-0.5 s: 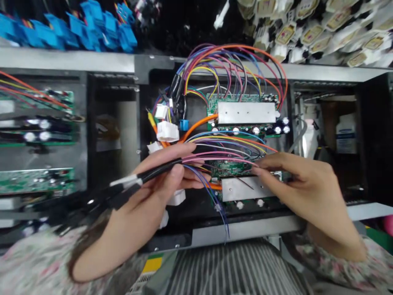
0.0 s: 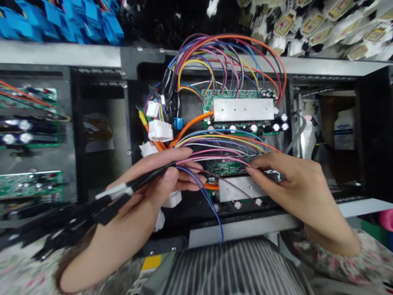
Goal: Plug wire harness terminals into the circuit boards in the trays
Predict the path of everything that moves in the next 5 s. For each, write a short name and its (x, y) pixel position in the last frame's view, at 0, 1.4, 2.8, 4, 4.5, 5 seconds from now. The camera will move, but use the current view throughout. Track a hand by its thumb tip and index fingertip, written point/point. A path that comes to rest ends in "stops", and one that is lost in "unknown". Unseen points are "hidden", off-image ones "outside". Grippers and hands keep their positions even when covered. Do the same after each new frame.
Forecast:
black-connector harness with pink and blue wires: (140, 181) hidden (184, 190) (145, 215) stops
blue-connector harness with red and yellow wires: hidden hidden hidden outside hidden (136, 250)
left hand: (178, 167)/(190, 154) (184, 167)/(194, 157) (184, 183)/(201, 157) outside unknown
right hand: (252, 168)/(250, 172) (234, 166)/(234, 174) (278, 184)/(275, 190) unknown

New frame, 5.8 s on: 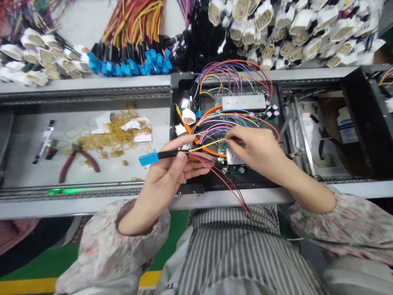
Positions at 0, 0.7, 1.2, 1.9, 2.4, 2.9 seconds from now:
blue-connector harness with red and yellow wires: (177, 153) (193, 144) (197, 140) (206, 135) (206, 134) (199, 140)
left hand: (187, 150)/(196, 139) (203, 139)/(212, 128) (214, 133)/(220, 124) (221, 128)/(213, 119) (221, 127)/(211, 118) unknown
right hand: (229, 139)/(225, 143) (298, 140)/(301, 140) (290, 140)/(292, 144) (294, 146)/(298, 148) (284, 153)/(289, 156) (292, 142)/(290, 144)

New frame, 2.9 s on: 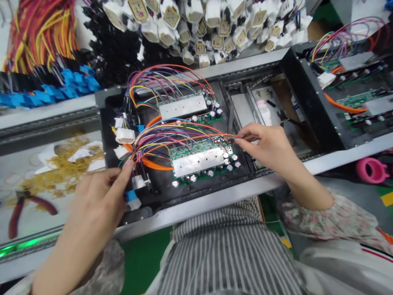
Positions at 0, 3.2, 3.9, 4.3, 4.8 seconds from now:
wire harness with single white connector: hidden hidden (87, 147) (102, 146) (106, 146)

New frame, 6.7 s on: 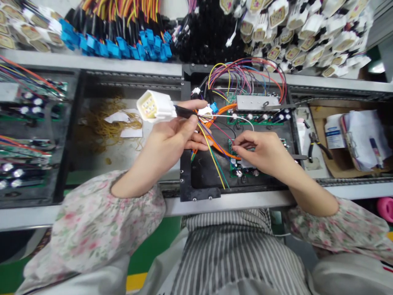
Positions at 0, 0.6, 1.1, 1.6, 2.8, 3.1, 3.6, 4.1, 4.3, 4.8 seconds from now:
wire harness with single white connector: (183, 111) (185, 113) (186, 114) (188, 117) (205, 137) (213, 151) (213, 152) (210, 152) (206, 154) (201, 142)
left hand: (200, 116)/(205, 106) (207, 119)/(210, 121) (203, 117)/(207, 116) (205, 119)/(211, 114) (209, 133)/(218, 122) (202, 142)/(217, 129) (201, 144)/(215, 132) (198, 147)/(213, 134) (203, 148)/(207, 150) (204, 135)/(202, 142)
right hand: (235, 147)/(234, 149) (241, 144)/(242, 148) (238, 145)/(239, 150) (239, 151)/(239, 156) (239, 156)/(240, 161) (234, 142)/(235, 147) (233, 142)/(235, 146) (230, 144)/(231, 149) (241, 139)/(248, 143) outside

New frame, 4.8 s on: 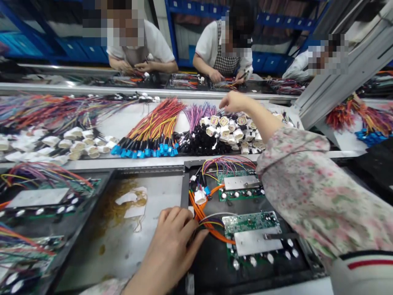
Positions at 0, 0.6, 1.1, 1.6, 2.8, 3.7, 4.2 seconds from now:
wire harness with single white connector: (200, 225) (200, 223) (199, 247) (197, 278) stops
multicolored harness with several white connectors: hidden (237, 87) (212, 230) (206, 223) (201, 218) (204, 214) (202, 214)
left hand: (202, 225)/(200, 230) (198, 220)/(201, 223) (239, 239)/(242, 241) (228, 236)/(227, 227) (225, 224)/(220, 218) (225, 217)/(226, 209) (222, 216)/(219, 211)
right hand: (229, 108)/(222, 108) (236, 97)/(233, 98) (258, 264)/(237, 243) (257, 223)/(258, 227) (244, 225)/(244, 226) (270, 217)/(273, 221) (247, 220)/(246, 225)

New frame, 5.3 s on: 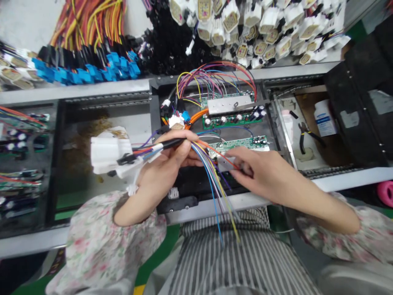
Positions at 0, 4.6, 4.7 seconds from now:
black tray with two circuit boards and orange cables: hidden outside (134, 151)
right hand: (238, 161)/(232, 157) (150, 104)/(154, 113) (219, 107)/(212, 116)

